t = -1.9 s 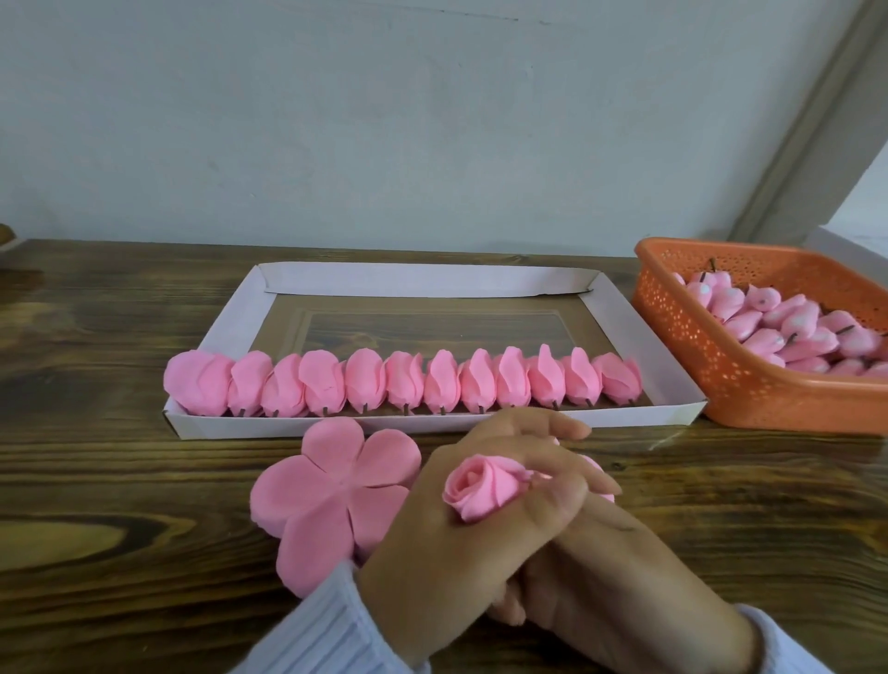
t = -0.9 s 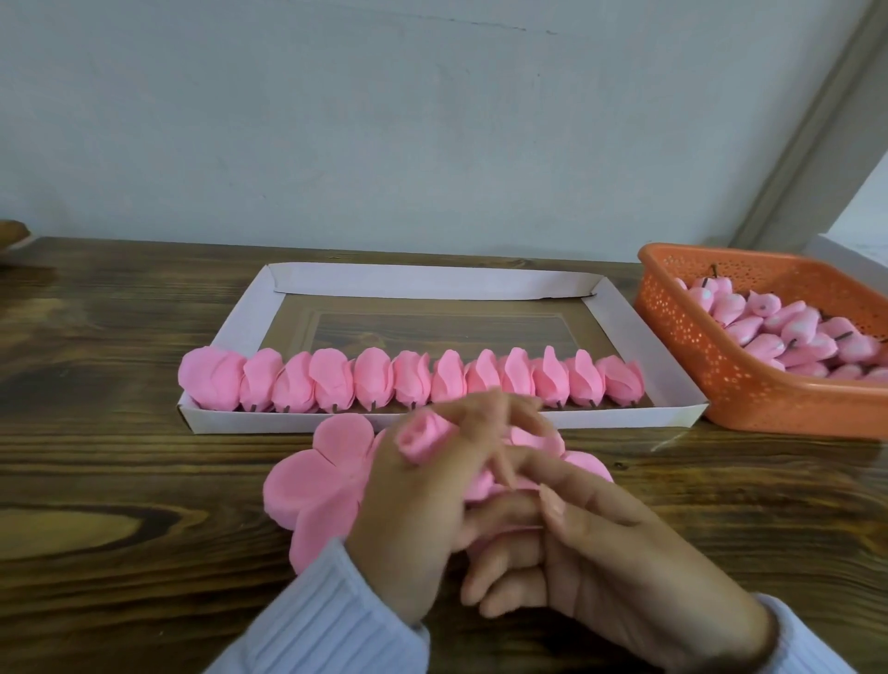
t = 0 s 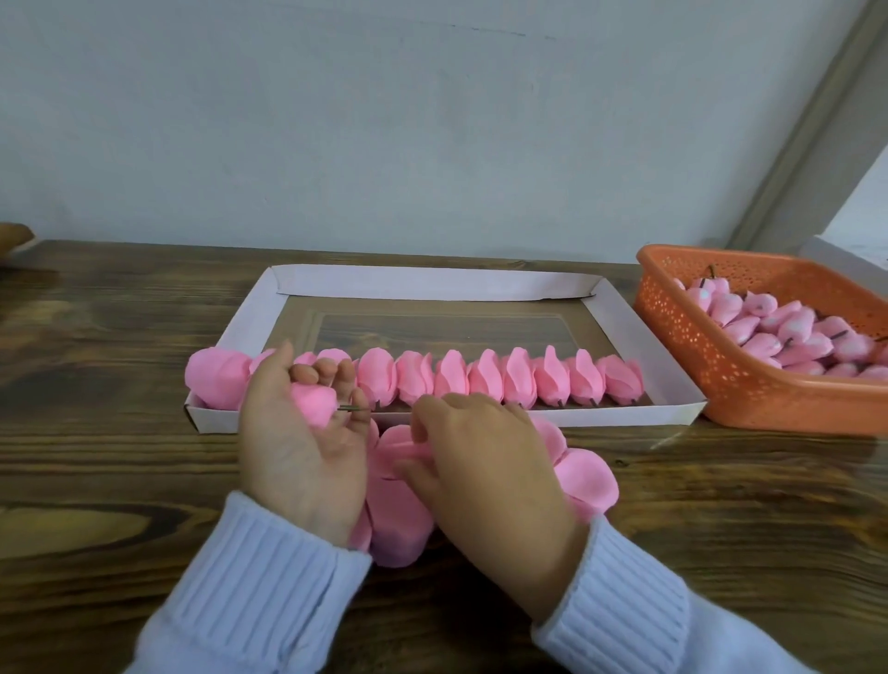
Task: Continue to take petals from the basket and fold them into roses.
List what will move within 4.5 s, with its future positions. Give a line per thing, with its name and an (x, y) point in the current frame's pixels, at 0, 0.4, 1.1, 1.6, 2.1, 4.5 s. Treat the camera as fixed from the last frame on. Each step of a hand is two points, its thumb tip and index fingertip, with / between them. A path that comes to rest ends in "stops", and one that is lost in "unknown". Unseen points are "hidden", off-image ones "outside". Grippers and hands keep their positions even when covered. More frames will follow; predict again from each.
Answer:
pink foam rose: (312, 404) (316, 405) (320, 407) (323, 403) (364, 399) (426, 426)
pink five-lobed petal sheet: (382, 489) (382, 489) (388, 485) (403, 473) (434, 405) (474, 406)
left hand: (289, 338)/(301, 377) (296, 338)/(311, 377) (305, 341)/(315, 378) (304, 333)/(311, 379) (358, 330)/(365, 386) (431, 366)/(436, 303)
right hand: (397, 437)/(405, 415) (422, 425)/(399, 408) (419, 425)/(411, 417) (417, 399)/(424, 416) (492, 365)/(455, 376) (470, 422)/(458, 388)

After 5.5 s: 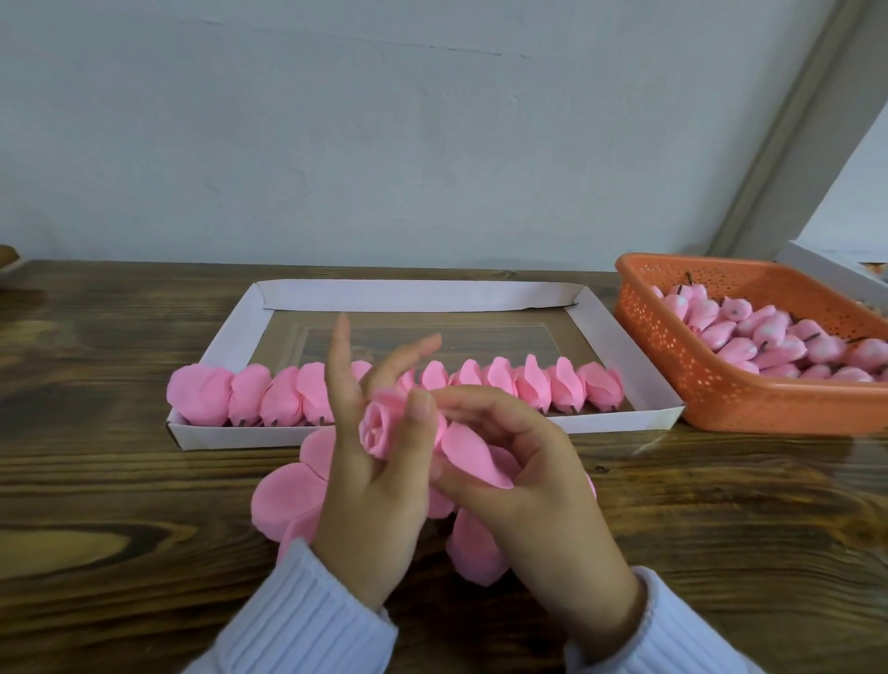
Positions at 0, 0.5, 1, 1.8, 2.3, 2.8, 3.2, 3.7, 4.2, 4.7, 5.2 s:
pink foam rose: (395, 425) (421, 439) (419, 449) (407, 423) (435, 438) (432, 438) (435, 441) (433, 438) (442, 445) (444, 446) (433, 444)
pink five-lobed petal sheet: (458, 452) (473, 479) (477, 490) (468, 470) (482, 463) (482, 466) (486, 463) (489, 464) (495, 454) (495, 450) (483, 451)
left hand: (440, 388)/(357, 300) (536, 472)/(510, 365) (520, 488)/(522, 379) (459, 398)/(503, 399) (492, 432)/(517, 420) (487, 434)/(524, 426) (493, 440)/(521, 435) (488, 425)/(533, 433) (502, 435)/(538, 427) (503, 440)/(540, 420) (514, 430)/(540, 420)
right hand: (411, 472)/(420, 405) (436, 498)/(405, 445) (437, 478)/(418, 434) (477, 411)/(467, 410) (480, 409)/(482, 416) (468, 416)/(485, 408) (470, 413)/(477, 416) (475, 421)/(447, 400) (480, 412)/(488, 395) (478, 416)/(494, 381) (501, 392)/(496, 362)

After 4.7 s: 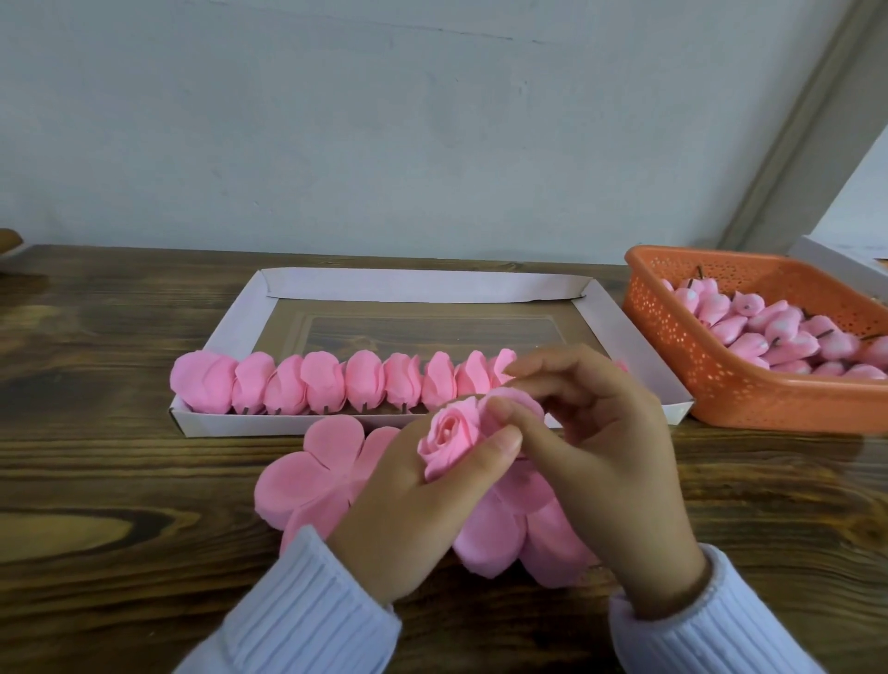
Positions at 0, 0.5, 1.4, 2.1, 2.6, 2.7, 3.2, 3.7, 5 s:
pink foam rose: (451, 438) (440, 435) (433, 419) (430, 436) (391, 401) (394, 400) (427, 419) (434, 422) (420, 409)
pink five-lobed petal sheet: (504, 442) (492, 443) (475, 468) (476, 480) (461, 444) (464, 447) (479, 449) (482, 446) (474, 438)
left hand: (512, 432)/(550, 412) (523, 422)/(550, 413) (504, 441)/(525, 401) (512, 443)/(547, 411) (466, 385)/(479, 363) (460, 389)/(474, 362) (498, 417)/(521, 384) (502, 427)/(520, 400) (488, 412)/(497, 386)
right hand: (486, 407)/(503, 372) (511, 383)/(506, 353) (455, 462)/(440, 385) (453, 461)/(428, 412) (473, 422)/(461, 413) (471, 409)/(470, 413) (495, 392)/(489, 405) (487, 403)/(489, 412) (451, 437)/(449, 385)

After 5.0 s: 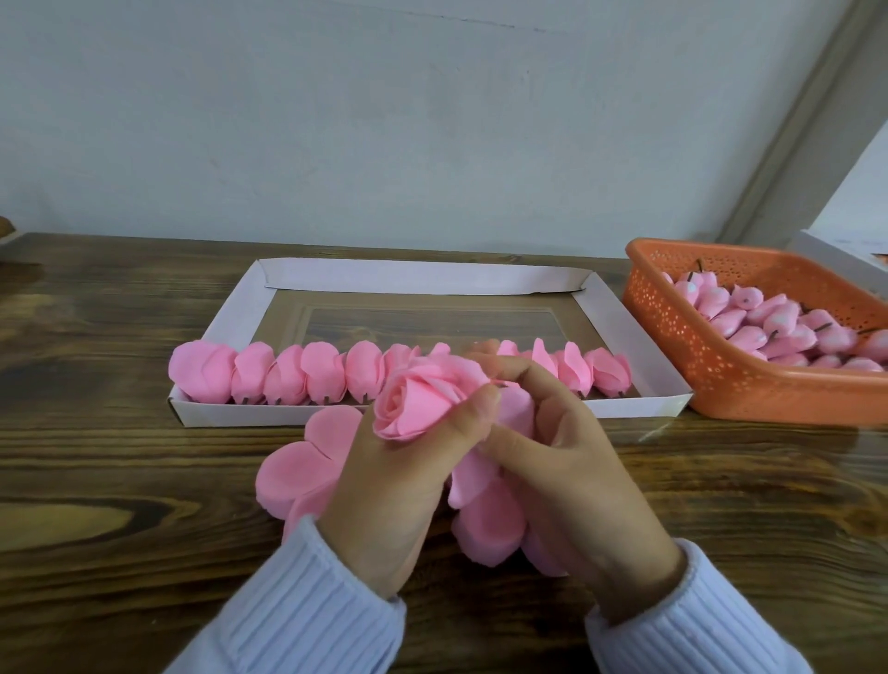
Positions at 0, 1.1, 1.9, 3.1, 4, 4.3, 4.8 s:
pink foam rose: (425, 397) (423, 405) (435, 403) (385, 385) (399, 391) (418, 388) (446, 402)
pink five-lobed petal sheet: (479, 427) (481, 453) (494, 430) (443, 416) (456, 427) (458, 412) (484, 410)
left hand: (493, 400)/(502, 375) (492, 404)/(519, 372) (497, 392)/(526, 408) (426, 340)/(424, 396) (419, 349)/(455, 407) (451, 367)/(478, 405) (484, 383)/(492, 391)
right hand: (456, 425)/(453, 374) (470, 423)/(432, 402) (487, 394)/(504, 373) (462, 414)/(472, 433) (460, 422)/(478, 397) (457, 428)/(471, 399) (495, 391)/(528, 369)

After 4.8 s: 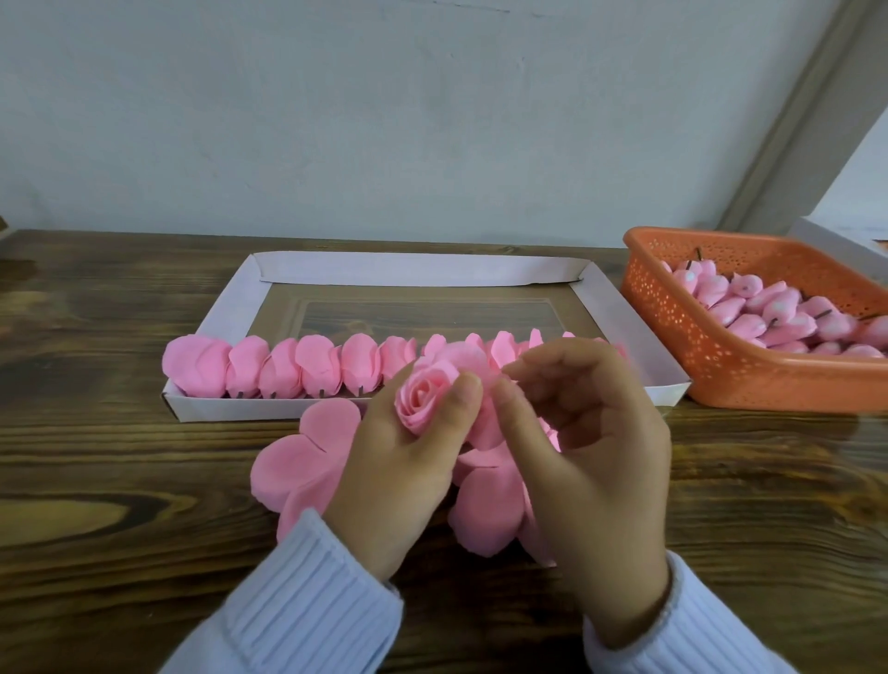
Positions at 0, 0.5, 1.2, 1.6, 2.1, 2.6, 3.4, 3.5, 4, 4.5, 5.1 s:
pink foam rose: (440, 393) (421, 386) (467, 408) (448, 395) (437, 394) (421, 388) (393, 390) (389, 392) (428, 381) (398, 386) (425, 406)
pink five-lobed petal sheet: (477, 400) (467, 401) (481, 404) (462, 395) (445, 394) (431, 388) hidden hidden hidden hidden hidden
left hand: (477, 373)/(486, 381) (444, 350)/(476, 387) (528, 423)/(525, 380) (525, 443)/(521, 396) (517, 440)/(532, 391) (467, 366)/(498, 365) (449, 367)/(441, 346) (431, 361)/(427, 336) (517, 412)/(483, 339) (498, 391)/(492, 378) (511, 415)/(515, 401)
right hand: (488, 381)/(521, 358) (467, 396)/(494, 362) (511, 370)/(527, 352) (542, 371)/(535, 356) (481, 405)/(469, 400) (473, 408)/(452, 403) (432, 436)/(440, 485) (433, 437)/(437, 488) (447, 408)/(429, 398) (438, 428)/(407, 378) (452, 407)/(411, 432)

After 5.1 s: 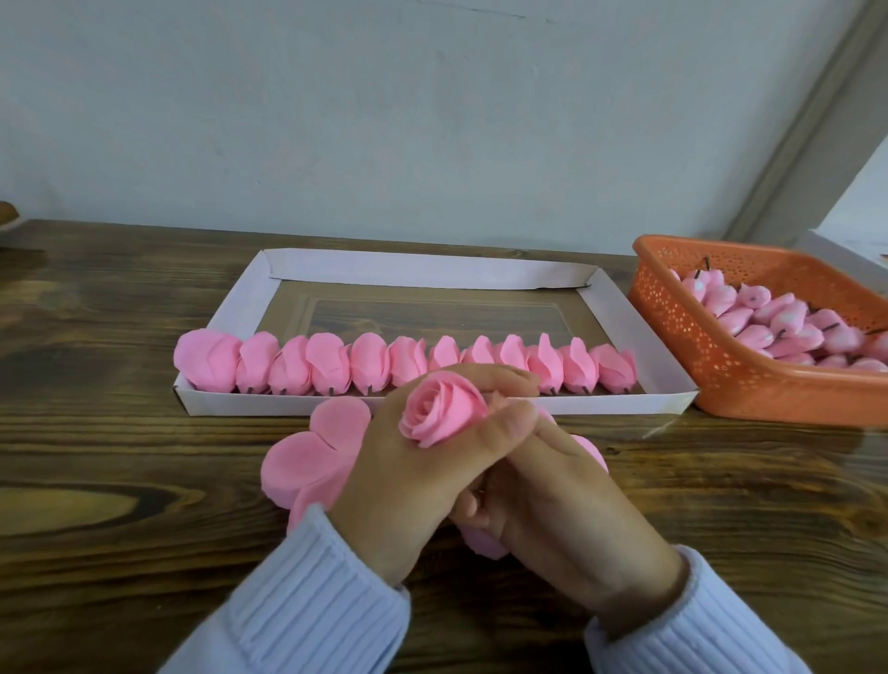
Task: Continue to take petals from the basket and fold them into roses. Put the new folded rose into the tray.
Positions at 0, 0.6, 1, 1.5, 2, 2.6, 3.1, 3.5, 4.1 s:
pink foam rose: (441, 407) (424, 404) (419, 402) (460, 427) (464, 452) (428, 409) (443, 428) (488, 372) (637, 347)
left hand: (530, 418)/(533, 404) (515, 403)/(518, 414) (513, 406)/(499, 422) (514, 405)/(516, 420) (514, 411)/(523, 379) (445, 348)/(484, 341) (435, 357)/(474, 339) (397, 321)/(434, 322) (413, 352)/(433, 334)
right hand: (467, 409)/(424, 432) (462, 427)/(423, 405) (458, 433)/(424, 404) (464, 419)/(483, 322) (450, 432)/(439, 383) (433, 439)/(430, 393) (443, 453)/(433, 394) (475, 393)/(481, 371) (648, 347)/(653, 348)

